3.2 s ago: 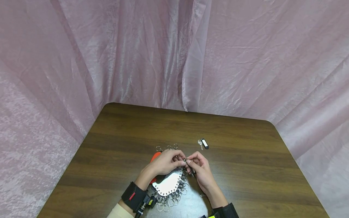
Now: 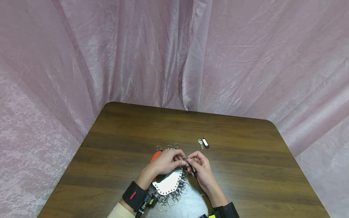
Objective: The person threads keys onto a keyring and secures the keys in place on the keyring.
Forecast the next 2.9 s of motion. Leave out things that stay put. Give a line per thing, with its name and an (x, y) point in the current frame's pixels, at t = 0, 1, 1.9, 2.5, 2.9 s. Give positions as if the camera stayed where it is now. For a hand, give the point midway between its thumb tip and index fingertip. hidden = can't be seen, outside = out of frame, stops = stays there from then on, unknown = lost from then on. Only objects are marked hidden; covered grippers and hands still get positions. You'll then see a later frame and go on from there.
left hand: (184, 161) (185, 163) (185, 164) (184, 159) (184, 146)
right hand: (186, 159) (190, 156) (191, 160) (196, 158) (197, 156)

